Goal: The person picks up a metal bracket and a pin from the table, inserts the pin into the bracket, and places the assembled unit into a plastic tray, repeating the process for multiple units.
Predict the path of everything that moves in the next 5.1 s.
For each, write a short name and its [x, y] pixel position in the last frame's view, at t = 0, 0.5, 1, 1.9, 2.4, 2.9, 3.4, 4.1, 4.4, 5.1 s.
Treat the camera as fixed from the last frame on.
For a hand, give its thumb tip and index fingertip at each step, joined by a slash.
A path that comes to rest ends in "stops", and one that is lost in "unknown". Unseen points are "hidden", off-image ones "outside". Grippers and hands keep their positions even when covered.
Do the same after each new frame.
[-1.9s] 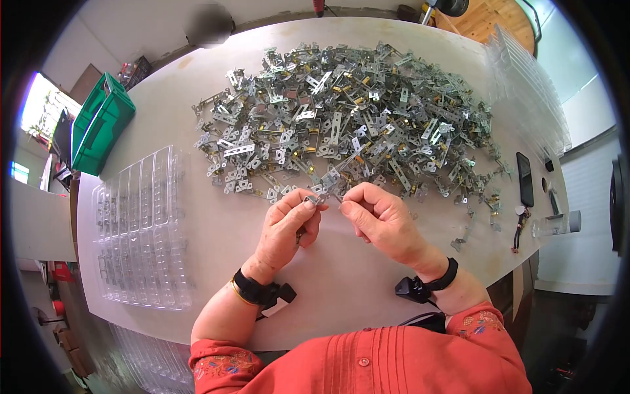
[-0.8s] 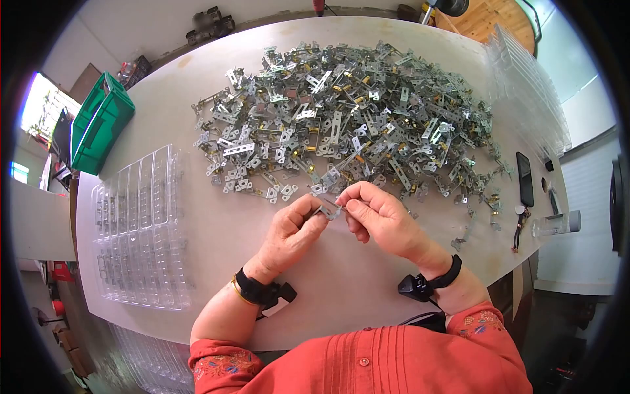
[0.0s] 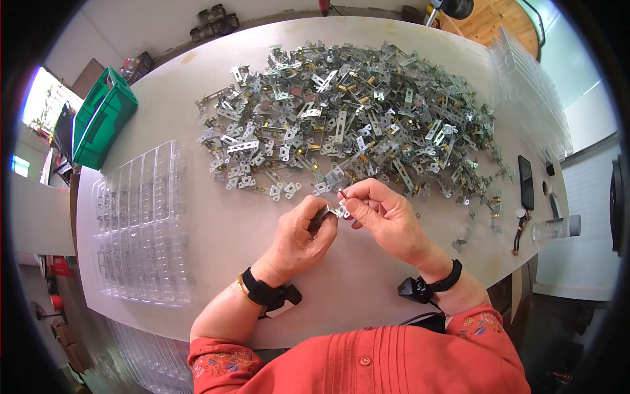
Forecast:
slotted silver metal bracket: [327, 215] [329, 214] [347, 198] [325, 198] [325, 202] [328, 197] [349, 206] [335, 189] [326, 193] [215, 180]
thin metal pin: [344, 195] [341, 198] [368, 176] [345, 195] [339, 204] [350, 195] [367, 185] [350, 187] [342, 232] [333, 260]
left hand: [331, 218]/[328, 213] [335, 224]/[331, 209] [327, 213]/[337, 210] [327, 208]/[325, 192] [330, 210]/[326, 195] [328, 208]/[320, 193] [340, 224]/[338, 211] [337, 217]/[330, 200] [328, 206]/[319, 192] [226, 182]/[215, 171]
right hand: [349, 204]/[346, 201] [351, 204]/[348, 203] [375, 182]/[371, 180] [354, 204]/[357, 198] [350, 209]/[352, 204] [359, 198]/[358, 198] [377, 180]/[369, 180] [359, 186]/[355, 183] [355, 229]/[353, 228] [342, 260]/[339, 263]

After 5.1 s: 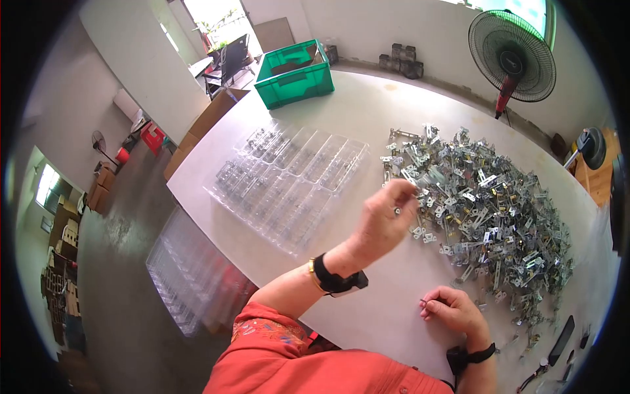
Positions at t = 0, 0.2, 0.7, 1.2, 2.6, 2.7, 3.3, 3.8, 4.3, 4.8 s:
slotted silver metal bracket: [409, 196] [366, 161] [248, 180] [249, 183] hidden hidden hidden hidden hidden hidden
thin metal pin: [423, 300] [424, 301] [425, 300] [426, 300] [424, 301] [424, 301] [425, 300] [425, 300] [426, 302] [438, 294]
silver metal bracket with brass roller: hidden hidden hidden hidden hidden hidden [396, 161] [409, 164] [445, 252] [444, 254]
left hand: [415, 203]/[413, 191] [361, 178]/[358, 170] [256, 185]/[252, 183] [255, 192]/[251, 190] [447, 206]/[452, 201] [426, 182]/[428, 176] [398, 168]/[398, 156] [414, 166]/[414, 157] [453, 242]/[453, 230] [450, 240]/[450, 230]

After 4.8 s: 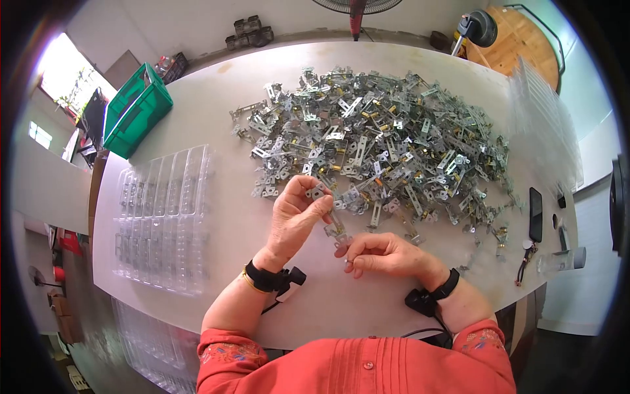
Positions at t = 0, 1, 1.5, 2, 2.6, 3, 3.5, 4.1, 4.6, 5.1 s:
thin metal pin: [348, 261] [350, 255] [357, 233] [361, 223] [359, 228] [360, 232] [353, 240] [360, 234] [368, 219] [360, 224]
silver metal bracket with brass roller: [330, 217] [341, 219] [334, 227] [334, 243] [332, 239] [340, 234] [341, 244] [348, 240] [327, 236] [333, 244]
left hand: [328, 199]/[323, 188] [325, 198]/[342, 192] [331, 199]/[336, 202] [339, 220]/[341, 222] [336, 226]/[337, 223] [338, 230]/[337, 226] [349, 244]/[344, 240] [350, 248]/[341, 241] [329, 226]/[321, 227] [339, 223]/[343, 227]
right hand: [356, 264]/[349, 265] [359, 254]/[353, 254] [364, 244]/[361, 242] [371, 232]/[369, 232] [369, 236]/[369, 236] [368, 237]/[369, 233] [364, 248]/[360, 239] [365, 241]/[365, 233] [373, 230]/[371, 227] [369, 233]/[369, 233]

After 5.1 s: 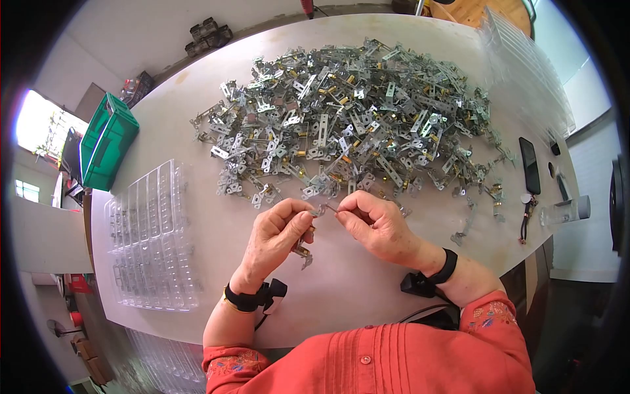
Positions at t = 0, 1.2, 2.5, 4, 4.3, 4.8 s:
thin metal pin: [332, 209] [337, 218] [326, 200] [326, 223] [324, 224] [340, 197]
silver metal bracket with brass roller: [306, 235] [340, 248] [307, 206] [314, 223] [313, 228] [303, 233]
left hand: [308, 213]/[315, 216] [332, 254]/[331, 248] [293, 215]/[299, 183] [317, 230]/[307, 205] [322, 233]/[311, 214] [309, 222]/[303, 210]
right hand: [343, 217]/[343, 218] [341, 225]/[341, 224] [342, 199]/[334, 200] [333, 228]/[331, 216] [333, 230]/[334, 226] [346, 208]/[344, 207]

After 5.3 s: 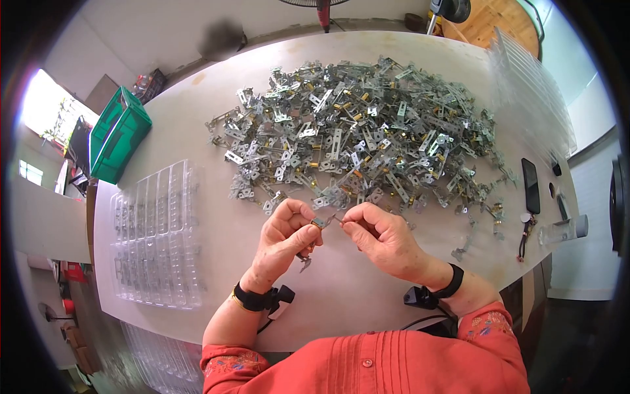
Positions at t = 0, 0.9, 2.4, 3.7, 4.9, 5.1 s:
thin metal pin: [339, 221] [339, 223] [340, 226] [358, 202] [353, 221] [359, 204]
silver metal bracket with brass roller: [312, 239] [312, 240] [344, 244] [338, 225] [316, 225] [337, 223]
left hand: [314, 225]/[308, 214] [315, 227]/[309, 216] [342, 258]/[331, 235] [331, 235]/[337, 226] [327, 232]/[322, 217] [333, 240]/[335, 223]
right hand: [348, 228]/[349, 227] [352, 231]/[353, 228] [346, 232]/[342, 229] [367, 208]/[366, 203] [356, 229]/[357, 226] [362, 214]/[356, 210]

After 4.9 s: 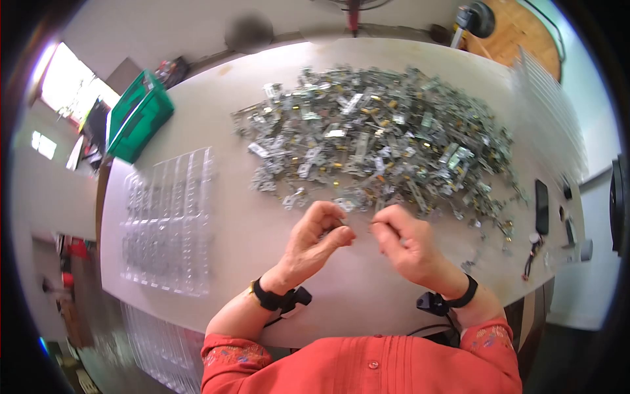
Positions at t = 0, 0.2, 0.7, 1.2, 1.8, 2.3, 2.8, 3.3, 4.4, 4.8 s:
thin metal pin: [374, 223] [383, 206] [377, 209] [381, 213] [335, 283] [333, 280] [333, 279] [333, 281] [335, 282] [338, 272]
silver metal bracket with brass roller: [337, 224] [359, 223] [365, 228] [344, 205] [184, 150] [147, 190] [150, 189] hidden hidden hidden
slotted silver metal bracket: [314, 212] [314, 212] [314, 212] [314, 212] [314, 212] [314, 212] [314, 212] [314, 212] [300, 203] [317, 212]
left hand: [347, 231]/[343, 216] [352, 239]/[355, 223] [359, 244]/[357, 228] [338, 219]/[328, 206] [183, 163]/[183, 163] [148, 196]/[148, 195] [156, 196]/[155, 195] [236, 185]/[232, 184] [309, 210]/[296, 220] [315, 222]/[308, 226]
right hand: [377, 231]/[377, 228] [385, 217]/[379, 212] [383, 217]/[377, 212] [387, 219]/[382, 214] [346, 283]/[343, 283] [345, 279]/[343, 281] [345, 277]/[343, 280] [346, 280]/[346, 281] [348, 281]/[344, 280] [350, 271]/[345, 272]

